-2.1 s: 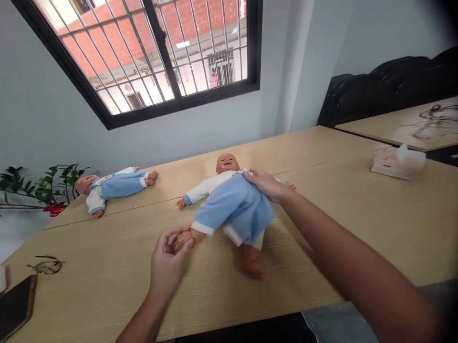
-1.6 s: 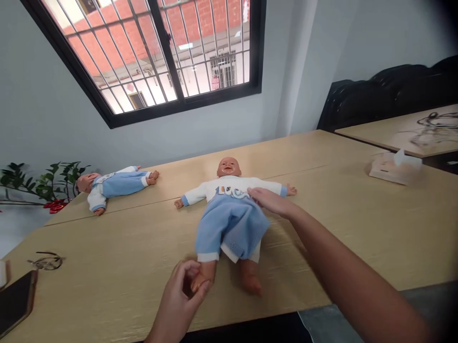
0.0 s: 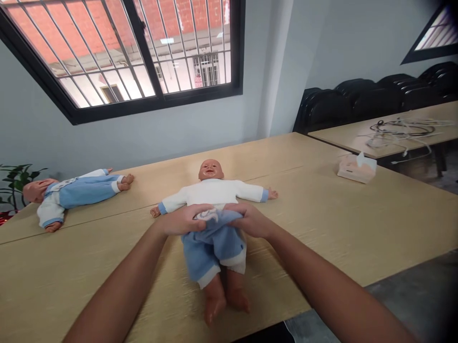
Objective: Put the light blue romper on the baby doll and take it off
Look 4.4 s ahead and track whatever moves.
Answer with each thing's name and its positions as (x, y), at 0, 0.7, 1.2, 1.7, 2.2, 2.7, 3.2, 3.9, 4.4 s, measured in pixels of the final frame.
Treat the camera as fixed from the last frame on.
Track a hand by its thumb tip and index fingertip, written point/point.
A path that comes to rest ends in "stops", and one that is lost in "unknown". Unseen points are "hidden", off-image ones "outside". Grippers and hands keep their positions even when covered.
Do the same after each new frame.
light blue romper: (213, 240) (211, 239) (211, 239) (215, 239) (213, 236) (213, 239) (226, 258) (220, 247) (223, 234)
left hand: (213, 230)/(217, 219) (218, 219)/(218, 222) (221, 219)/(222, 227) (225, 233)/(224, 235) (213, 212)/(221, 216) (222, 241)/(225, 231) (214, 271)/(212, 267) (209, 240)/(204, 252) (217, 252)/(222, 238)
right hand: (222, 222)/(227, 226) (220, 216)/(219, 216) (218, 223)/(222, 215) (224, 214)/(226, 219) (224, 219)/(217, 211) (239, 237)/(240, 224) (250, 208)/(242, 203) (219, 219)/(229, 197) (222, 213)/(231, 208)

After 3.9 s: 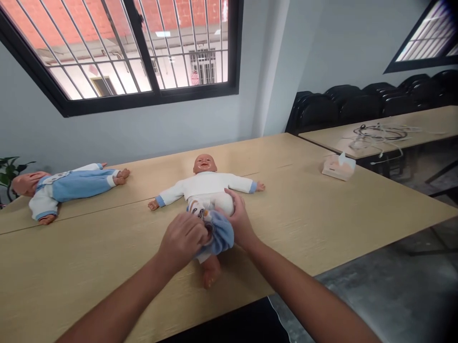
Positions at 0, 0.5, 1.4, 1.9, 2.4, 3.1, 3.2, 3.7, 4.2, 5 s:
light blue romper: (216, 232) (218, 223) (215, 204) (214, 213) (219, 215) (219, 217) (220, 218) (217, 224) (217, 233) (219, 231)
left hand: (206, 226)/(202, 236) (213, 239)/(217, 225) (207, 237)/(204, 227) (243, 261)/(245, 241) (192, 193)/(193, 192) (192, 195)/(191, 193) (192, 195)/(192, 194) (197, 199)/(201, 197) (198, 213)/(200, 222) (200, 218)/(203, 229)
right hand: (215, 209)/(224, 190) (218, 204)/(226, 201) (233, 176)/(234, 179) (233, 216)/(229, 205) unknown

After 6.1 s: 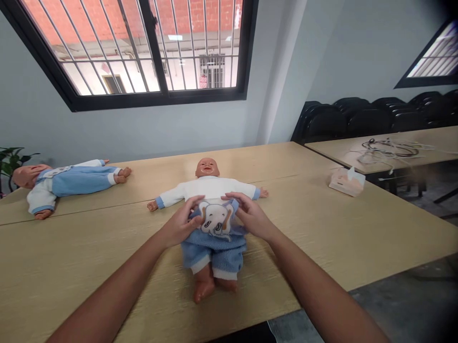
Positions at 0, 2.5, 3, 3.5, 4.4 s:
light blue romper: (215, 238) hidden hidden (208, 237) (222, 261)
left hand: (204, 215)/(207, 199) (221, 206)/(227, 197) unknown
right hand: (231, 207)/(225, 196) (199, 176)/(199, 168) unknown

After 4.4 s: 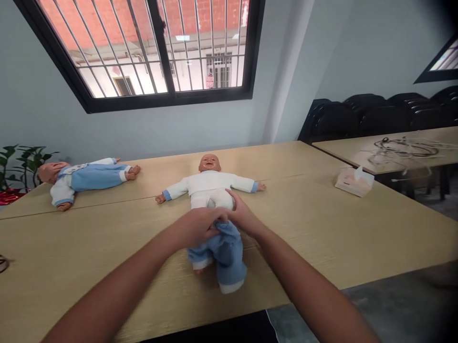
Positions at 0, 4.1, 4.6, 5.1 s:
light blue romper: (223, 252) (226, 219) (221, 221) (225, 213)
left hand: (219, 230)/(223, 226) (230, 235)/(226, 224) (219, 236)/(221, 222) (221, 235)/(220, 235)
right hand: (217, 208)/(224, 188) (232, 206)/(236, 210) (225, 207)/(229, 208) (244, 187)/(234, 195)

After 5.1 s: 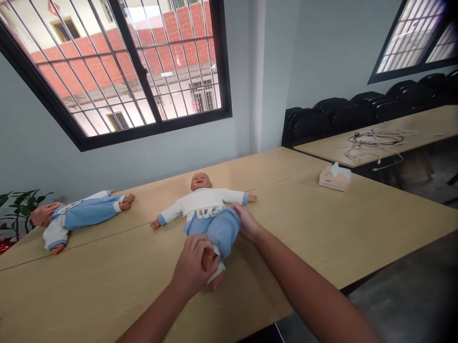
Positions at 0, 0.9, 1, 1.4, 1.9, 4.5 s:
light blue romper: (216, 229) (219, 246) (222, 249) (230, 255) (226, 263) hidden
left hand: (213, 252)/(211, 252) (218, 242)/(215, 224) (217, 242)/(215, 233) (212, 252)/(215, 252) (222, 230)/(230, 224) (231, 221)/(239, 204)
right hand: (230, 200)/(224, 209) (232, 231)/(223, 228) (237, 221)/(231, 220) (250, 212)/(251, 222) (252, 278)/(245, 261) unknown

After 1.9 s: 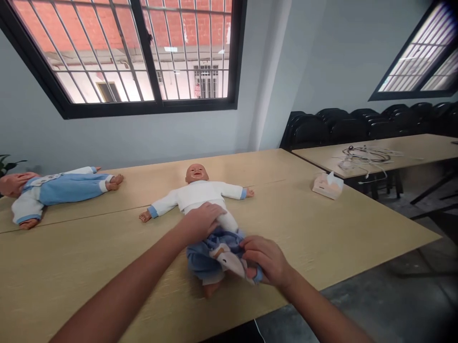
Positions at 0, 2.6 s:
left hand: (218, 224)/(227, 218) (227, 215)/(237, 199)

